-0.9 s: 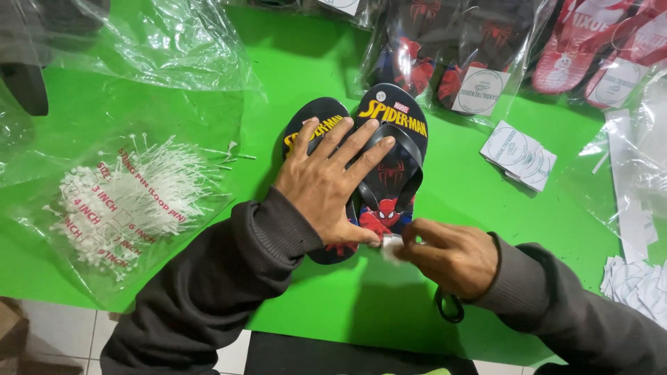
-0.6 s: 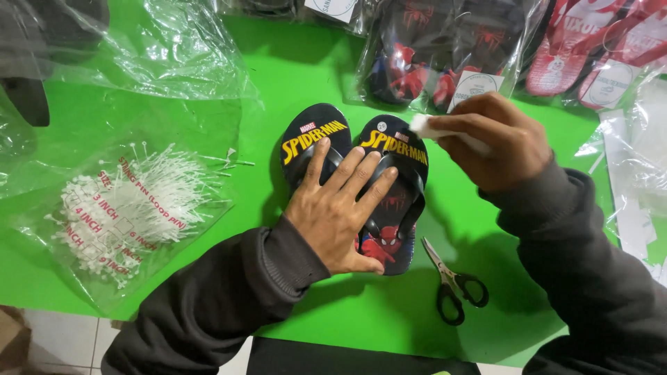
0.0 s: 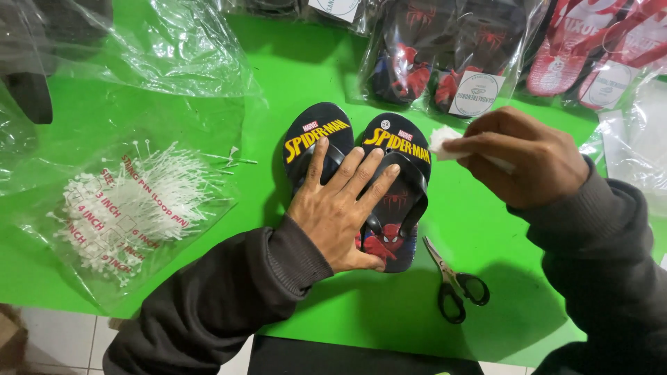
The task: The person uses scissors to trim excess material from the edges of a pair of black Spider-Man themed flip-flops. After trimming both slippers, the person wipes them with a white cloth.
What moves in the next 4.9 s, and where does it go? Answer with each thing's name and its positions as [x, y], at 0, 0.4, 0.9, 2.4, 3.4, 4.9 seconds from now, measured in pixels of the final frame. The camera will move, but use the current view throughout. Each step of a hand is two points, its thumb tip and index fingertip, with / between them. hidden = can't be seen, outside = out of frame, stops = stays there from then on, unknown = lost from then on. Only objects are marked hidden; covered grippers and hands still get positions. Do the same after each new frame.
white cloth: [446, 143] [417, 112] [343, 128] [308, 121] [322, 114] [516, 240]
left hand: [383, 268]/[396, 167] [384, 270]/[392, 169] [383, 271]/[394, 173] [371, 293]/[375, 219] [374, 270]/[382, 223] [396, 272]/[393, 209]
right hand: [456, 159]/[442, 153] [418, 123]/[406, 119] [353, 131]/[343, 135] [319, 126]/[306, 124] [332, 125]/[320, 120] [613, 211]/[636, 174]

